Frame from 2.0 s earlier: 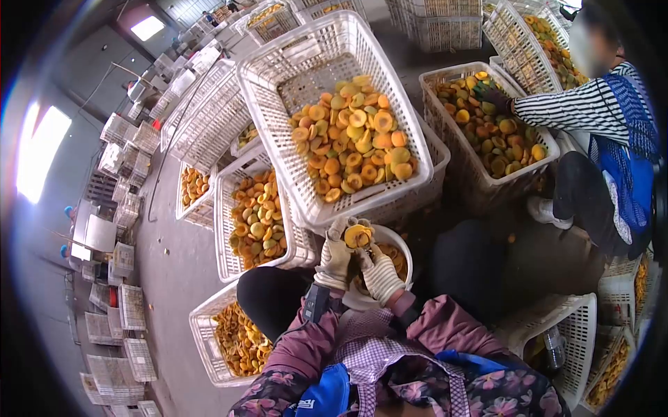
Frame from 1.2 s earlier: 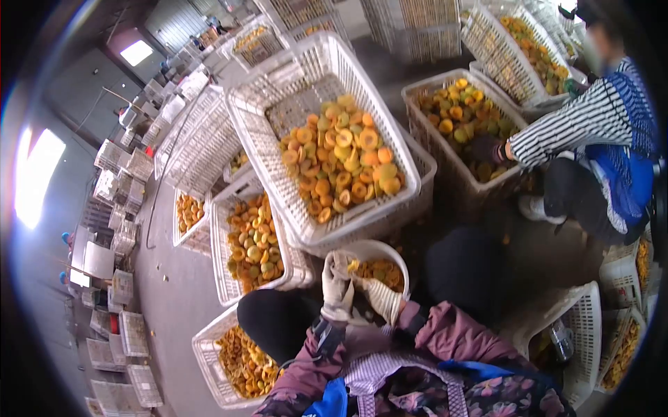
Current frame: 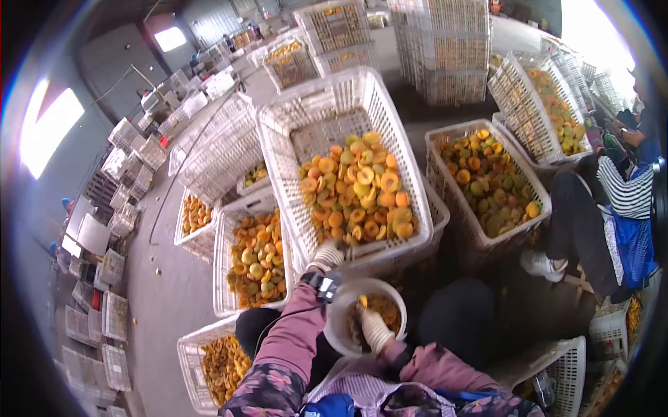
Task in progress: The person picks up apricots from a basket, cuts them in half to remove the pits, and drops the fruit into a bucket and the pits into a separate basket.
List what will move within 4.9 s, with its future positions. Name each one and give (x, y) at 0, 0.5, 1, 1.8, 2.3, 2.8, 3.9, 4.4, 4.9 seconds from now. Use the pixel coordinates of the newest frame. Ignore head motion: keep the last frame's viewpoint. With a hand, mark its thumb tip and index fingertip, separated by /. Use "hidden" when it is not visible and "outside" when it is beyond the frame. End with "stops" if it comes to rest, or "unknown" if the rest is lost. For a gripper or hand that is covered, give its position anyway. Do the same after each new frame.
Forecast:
metal pitting knife: (359, 309) (356, 312) (353, 324) (355, 315) (372, 292) (357, 319) (355, 286) (340, 246) (339, 256)
apricot half: hidden hidden hidden hidden (362, 256) (355, 307) hidden hidden hidden
left hand: (348, 251)/(346, 247) (340, 301)/(349, 289) (343, 302)/(356, 301) (328, 237)/(335, 235) (358, 257)/(358, 245) (336, 288)/(349, 293) (251, 227)/(264, 218) (310, 90)/(306, 83) (312, 84)/(306, 82)
right hand: (359, 302)/(351, 315) (353, 314)/(354, 307) (352, 325)/(346, 331) (356, 312)/(352, 330) (367, 298)/(361, 300) (353, 318)/(358, 313) (357, 293)/(362, 290) (351, 247)/(352, 241) (347, 255)/(349, 250)

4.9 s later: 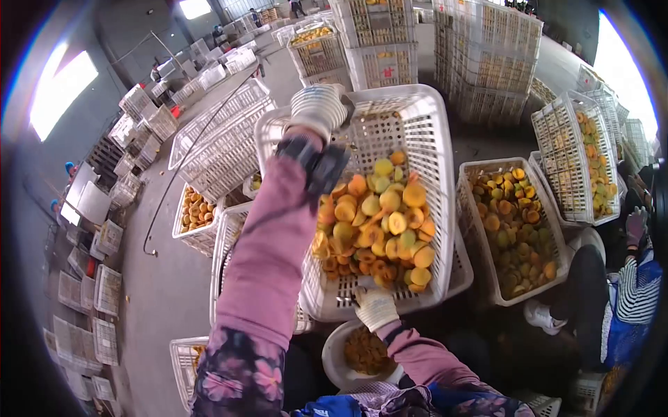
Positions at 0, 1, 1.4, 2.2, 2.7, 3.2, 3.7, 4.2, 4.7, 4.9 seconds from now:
metal pitting knife: (349, 300) (376, 344) (362, 354) (355, 366) (355, 371) (352, 363) (368, 347) (358, 351) (358, 361) (356, 360)
apricot half: hidden (356, 312) (354, 351) (352, 357) (355, 363) hidden hidden hidden hidden hidden
apricot half: hidden hidden (329, 288) (329, 288) (329, 288) (329, 288) (345, 306) (357, 347) (358, 352) (359, 357)
left hand: (348, 99)/(340, 94) (355, 312)/(351, 298) (338, 337)/(349, 338) (334, 344)/(348, 347) (344, 353)/(352, 357) (277, 313)/(290, 292) (339, 308)/(336, 295) (344, 335)/(358, 337) (349, 345)/(361, 343) (351, 351)/(362, 349)
right hand: (358, 300)/(361, 294) (368, 350)/(369, 341) (358, 358)/(360, 352) (356, 364)/(351, 379) (355, 370)/(350, 386) (354, 359)/(346, 373) (369, 350)/(357, 356) (358, 353)/(352, 349) (364, 358)/(352, 367) (359, 361)/(348, 368)

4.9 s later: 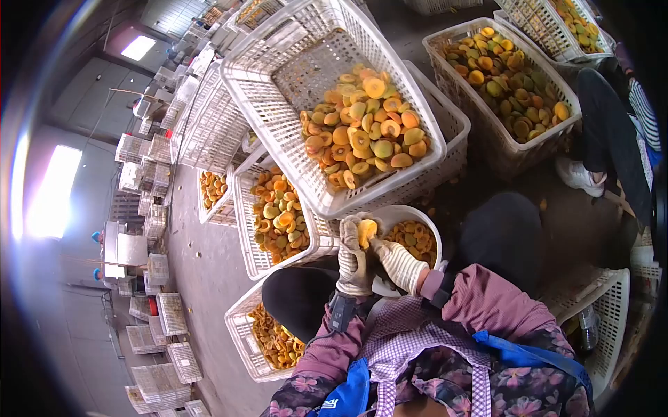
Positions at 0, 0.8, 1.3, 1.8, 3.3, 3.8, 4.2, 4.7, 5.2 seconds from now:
metal pitting knife: (371, 242) (372, 243) (376, 227) (374, 240) (377, 210) (371, 240) (369, 249) (374, 253) (369, 251)
apricot half: hidden hidden (369, 214) (368, 232) hidden hidden hidden hidden hidden
apricot half: hidden hidden hidden hidden (366, 202) (365, 228) (358, 233) (372, 238) hidden
left hand: (352, 225)/(366, 221) (327, 171)/(327, 165) (359, 217)/(363, 208) (346, 219)/(362, 220) (361, 204)/(361, 192) (344, 214)/(363, 217) (346, 224)/(349, 214) (363, 222)/(366, 219) (326, 180)/(311, 172)
right hand: (372, 241)/(365, 254) (373, 240)/(370, 265) (376, 229)/(370, 233) (374, 242)/(372, 239) (378, 215)/(374, 228) (371, 241)/(375, 235) (368, 254)/(369, 250) (366, 257)/(367, 261) (366, 245)/(367, 264)

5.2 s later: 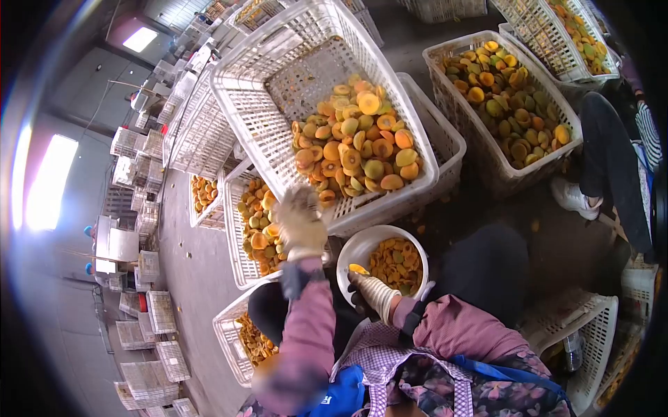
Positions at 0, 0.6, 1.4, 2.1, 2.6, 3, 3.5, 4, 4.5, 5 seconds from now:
metal pitting knife: (353, 275) (362, 246) (363, 248) (359, 253) (359, 265) (357, 269) (354, 270) (367, 239) (360, 259) (351, 269)
apricot half: hidden (343, 213) (340, 246) hidden hidden hidden hidden hidden hidden hidden
apricot half: hidden hidden hidden (349, 240) (353, 254) (352, 257) hidden hidden hidden hidden
apricot half: hidden hidden hidden hidden hidden hidden hidden (348, 210) (354, 251) (346, 261)
left hand: (313, 201)/(299, 192) (330, 209)/(330, 203) (354, 244)/(344, 235) (326, 226)/(343, 223) (334, 240)/(354, 244) (335, 241)/(349, 244) (329, 199)/(321, 193) (348, 214)/(347, 199) (345, 246)/(354, 242) (328, 248)/(349, 249)
right hand: (351, 270)/(350, 288) (358, 256)/(359, 251) (358, 259)/(358, 259) (357, 257)/(360, 250) (356, 270)/(361, 256) (352, 275)/(355, 272) (353, 267)/(352, 289) (365, 242)/(359, 257) (358, 264)/(363, 258) (349, 272)/(348, 274)

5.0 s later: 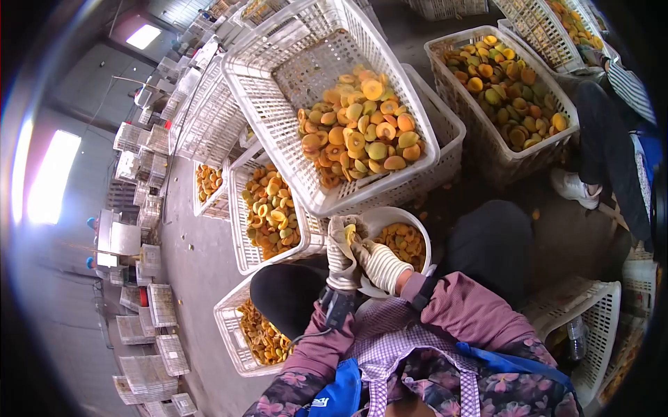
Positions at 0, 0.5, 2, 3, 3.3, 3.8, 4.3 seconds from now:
metal pitting knife: (356, 243) (359, 249) (366, 235) (371, 235) (387, 211) (370, 234) (361, 251)
apricot half: hidden hidden hidden hidden (367, 186) (365, 222) (365, 239)
left hand: (333, 220)/(354, 222) (347, 211)/(359, 226) (338, 215)/(353, 212) (360, 176)/(358, 160) (357, 177)/(360, 171) (346, 214)/(361, 213) (359, 218)/(373, 229)
right hand: (354, 245)/(353, 249) (359, 265)/(355, 253) (364, 238)/(369, 231) (369, 233)/(363, 255) (386, 210)/(376, 228) (367, 234)/(373, 232) (358, 248)/(359, 276)

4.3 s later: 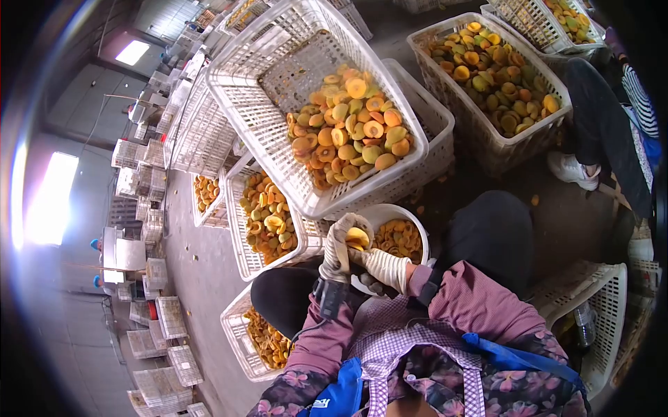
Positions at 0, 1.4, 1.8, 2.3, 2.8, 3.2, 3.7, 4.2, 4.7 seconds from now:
metal pitting knife: (354, 251) (358, 244) (351, 254) (363, 217) (359, 240) (346, 263) (351, 237) (363, 223) (369, 218)
apricot half: hidden hidden hidden (336, 174) (352, 227) (345, 249) hidden hidden hidden
left hand: (349, 218)/(364, 228) (337, 216)/(348, 218) (291, 208)/(290, 202) (330, 174)/(325, 168) (330, 217)/(352, 216) (318, 217)/(341, 235) (349, 174)/(338, 170) (345, 183)/(344, 176) (351, 188)/(350, 176)
right hand: (350, 248)/(353, 276) (356, 246)/(359, 241) (351, 249)/(353, 273) (359, 217)/(356, 235) (359, 243)/(365, 236) (344, 265)/(355, 283) (350, 236)/(351, 255) (362, 228)/(358, 242) (363, 221)/(363, 228)

